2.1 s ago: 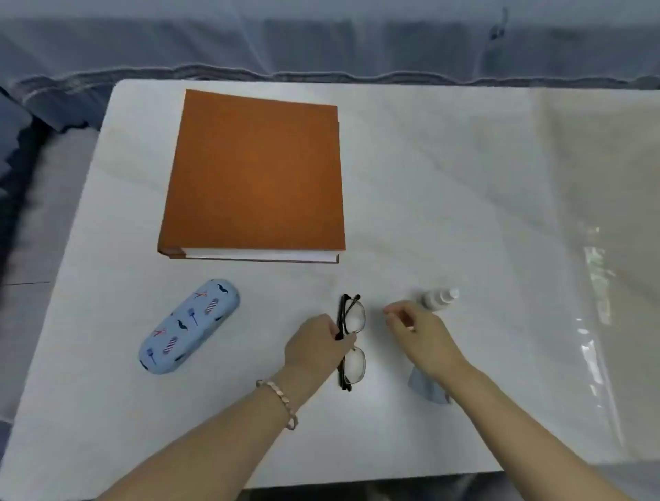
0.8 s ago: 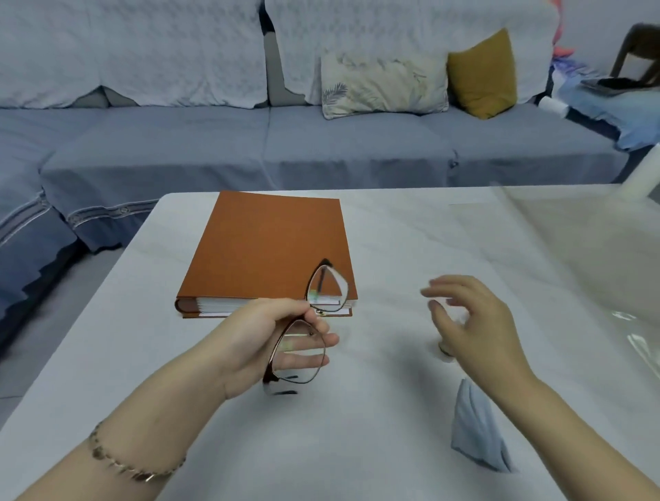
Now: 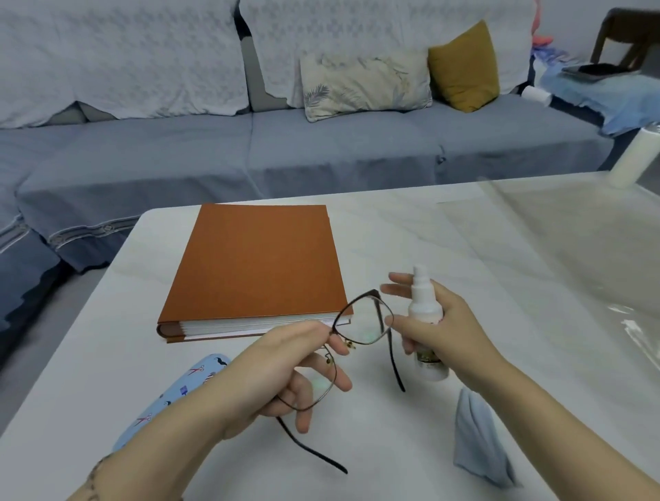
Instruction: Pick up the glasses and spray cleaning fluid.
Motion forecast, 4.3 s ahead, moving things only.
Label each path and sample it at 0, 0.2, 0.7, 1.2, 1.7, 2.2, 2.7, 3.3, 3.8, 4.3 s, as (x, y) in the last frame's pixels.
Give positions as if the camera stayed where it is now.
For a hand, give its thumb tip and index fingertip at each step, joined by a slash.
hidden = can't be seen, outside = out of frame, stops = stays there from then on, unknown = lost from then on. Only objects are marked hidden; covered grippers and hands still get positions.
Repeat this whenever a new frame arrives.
black-framed glasses: (336, 345) (337, 345) (354, 341) (324, 319) (331, 329) (352, 345) (358, 352) (358, 355) (359, 352) (361, 404)
small white spray bottle: (427, 325) (419, 326) (431, 335) (458, 339) (436, 345) (437, 355) (447, 357) (404, 394) (457, 377) (483, 405)
left hand: (328, 322)/(347, 350) (327, 321)/(343, 352) (306, 356)/(319, 363) (285, 324)/(299, 332) (277, 336)/(305, 340) (291, 344)/(320, 352) (296, 347)/(327, 356) (308, 345)/(332, 356) (318, 354)/(338, 351) (320, 404)/(339, 414)
right hand: (384, 318)/(383, 280) (377, 311)/(380, 299) (390, 317)/(392, 316) (422, 314)/(424, 264) (404, 345)/(382, 280) (433, 362)/(393, 317) (440, 365)/(406, 325) (396, 402)/(341, 348) (442, 383)/(400, 327) (443, 393)/(413, 327)

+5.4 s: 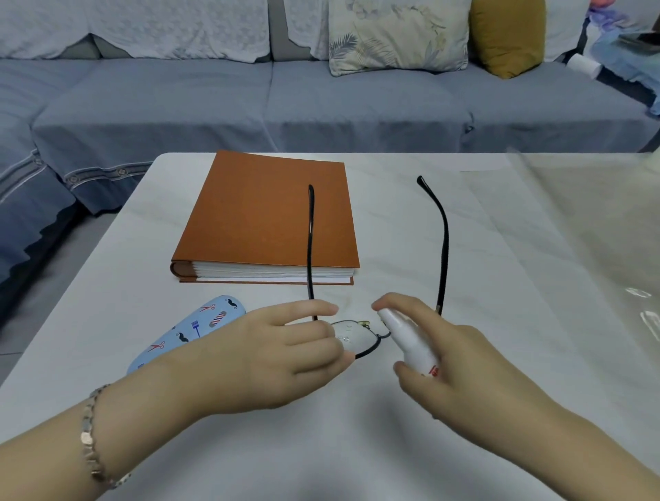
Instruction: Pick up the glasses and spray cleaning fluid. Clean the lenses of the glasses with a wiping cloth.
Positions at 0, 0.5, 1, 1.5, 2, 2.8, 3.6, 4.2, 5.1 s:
black-framed glasses: (382, 331) (370, 323) (357, 285) (353, 292) (354, 332) (338, 293) (271, 295) (276, 289) (256, 284)
small white spray bottle: (422, 357) (430, 345) (458, 307) stops
light blue wiping cloth: (475, 404) (475, 404) (475, 404) (475, 404) (475, 404) (471, 396) (334, 331) (369, 315) (357, 328)
left hand: (323, 335)/(348, 332) (316, 325)/(340, 326) (311, 298)/(331, 290) (293, 299)/(312, 287) (335, 314)/(350, 319) (333, 286)/(340, 297) (314, 300)/(270, 296) (319, 288)/(277, 291) (294, 288)/(256, 288)
right hand: (402, 354)/(368, 312) (399, 340)/(375, 295) (444, 307)/(457, 280) (365, 342)/(391, 234) (367, 335)/(363, 296) (449, 396)/(472, 392) (321, 335)/(328, 311) (361, 282)/(376, 280) (388, 348)/(370, 340)

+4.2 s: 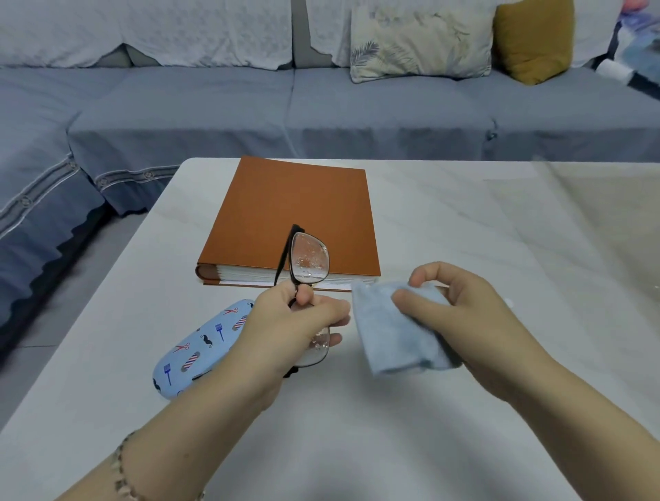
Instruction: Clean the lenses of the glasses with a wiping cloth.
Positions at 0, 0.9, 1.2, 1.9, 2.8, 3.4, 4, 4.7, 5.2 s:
black-framed glasses: (304, 297) (283, 291) (295, 311) (350, 323) (370, 334) (383, 347) (387, 354) (390, 355) (384, 368)
light blue wiping cloth: (400, 329) (387, 340) (407, 314) (391, 304) (391, 313) (410, 324) (410, 329) (418, 332) (430, 346)
left hand: (346, 297)/(305, 299) (320, 296)/(284, 295) (337, 315)/(307, 314) (352, 303)/(372, 332) (381, 316)/(390, 356) (385, 333)/(394, 369) (394, 340)/(398, 380) (391, 341)/(398, 384) (389, 356)/(391, 401)
right hand: (390, 293)/(405, 292) (417, 362)/(397, 352) (439, 309)/(429, 294) (400, 253)/(365, 268) (367, 295)/(385, 344) (382, 311)/(395, 361) (382, 328)/(390, 358) (389, 335)/(388, 358) (423, 332)/(399, 335)

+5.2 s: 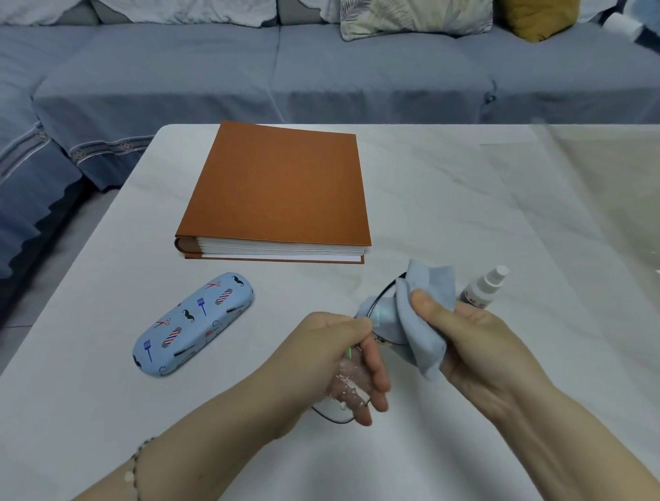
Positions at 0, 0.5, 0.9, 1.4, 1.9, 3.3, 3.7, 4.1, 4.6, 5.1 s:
black-framed glasses: (369, 339) (354, 345) (356, 344) (355, 329) (329, 342) (330, 327) (322, 313) (329, 309) (345, 316) (334, 304)
light blue wiping cloth: (418, 313) (392, 306) (410, 325) (400, 307) (394, 315) (383, 314) (368, 334) (390, 290) (372, 298) (395, 297)
left hand: (376, 326)/(377, 372) (356, 328)/(343, 360) (357, 328)/(346, 359) (356, 315)/(347, 346) (334, 332)/(318, 368) (330, 317)/(331, 348) (327, 307)/(327, 331) (334, 303)/(341, 330) (351, 306)/(358, 335) (339, 300)/(344, 323)
right hand: (412, 300)/(387, 304) (360, 301)/(392, 310) (370, 333)/(401, 336) (361, 302)/(395, 309) (361, 309)/(389, 324) (369, 261)/(348, 283) (350, 298)/(345, 318) (430, 258)/(377, 257) (355, 287)/(330, 300) (401, 272)/(362, 284)

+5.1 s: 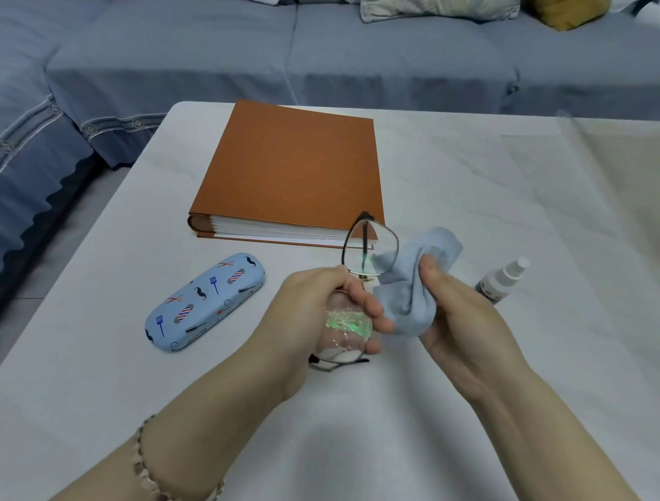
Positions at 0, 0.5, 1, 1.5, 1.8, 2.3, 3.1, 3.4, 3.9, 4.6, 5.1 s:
black-framed glasses: (354, 286) (369, 298) (360, 298) (367, 297) (368, 296) (330, 273) (356, 279) (366, 276) (353, 275) (350, 284) (348, 286)
light blue wiping cloth: (415, 283) (390, 287) (393, 319) (402, 320) (403, 328) (415, 330) (376, 315) (383, 318) (375, 339) (365, 347) (376, 335)
left hand: (358, 283)/(365, 306) (369, 285)/(385, 306) (361, 279)/(380, 321) (370, 281)/(380, 318) (372, 278)/(382, 315) (328, 257)/(352, 274) (362, 274)/(382, 299) (366, 270)/(394, 288) (348, 252)/(381, 263) (339, 261)/(385, 271) (340, 262)/(391, 272)
right hand: (423, 258)/(380, 269) (366, 281)/(359, 303) (364, 302)/(367, 319) (368, 290)/(373, 299) (390, 290)/(384, 305) (439, 265)/(389, 289) (357, 307)/(359, 298) (351, 295)/(350, 323) (353, 317)/(358, 366) (349, 310)/(352, 362) (365, 290)/(358, 336)

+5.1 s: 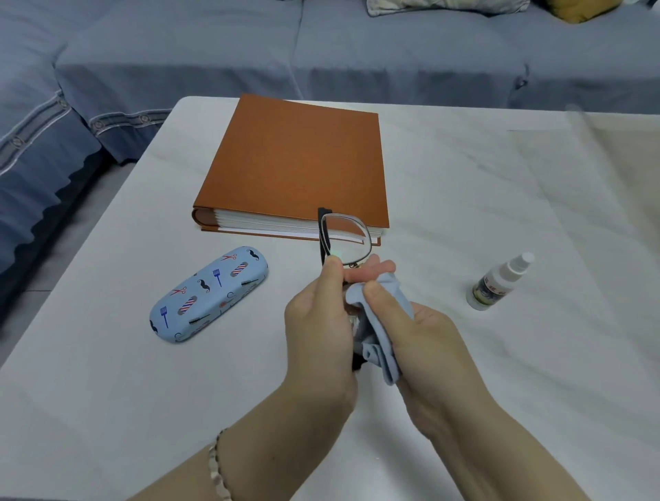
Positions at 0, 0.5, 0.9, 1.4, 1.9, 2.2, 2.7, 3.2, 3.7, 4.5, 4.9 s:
black-framed glasses: (349, 278) (343, 265) (344, 276) (340, 257) (357, 323) (374, 311) (368, 312) (347, 314) (360, 324) (358, 334) (361, 332)
light blue wiping cloth: (376, 327) (374, 341) (372, 328) (366, 319) (416, 307) (416, 272) (412, 293) (421, 301) (406, 301) (393, 326) (393, 336)
left hand: (341, 254)/(391, 264) (330, 239)/(377, 255) (337, 253)/(389, 262) (329, 230)/(375, 241) (376, 311)/(380, 277) (407, 315)/(409, 333) (385, 305)/(399, 329) (364, 300)/(377, 329) (377, 312)/(388, 341) (369, 328)/(380, 357) (375, 320)/(384, 351)
right hand: (366, 282)/(358, 328) (368, 300)/(362, 360) (352, 285)/(339, 315) (340, 303)/(357, 344) (390, 285)/(428, 322) (406, 238)/(430, 286) (427, 248)/(375, 268) (434, 259)/(391, 290) (414, 262)/(389, 318) (402, 278)/(368, 291) (376, 282)/(366, 324)

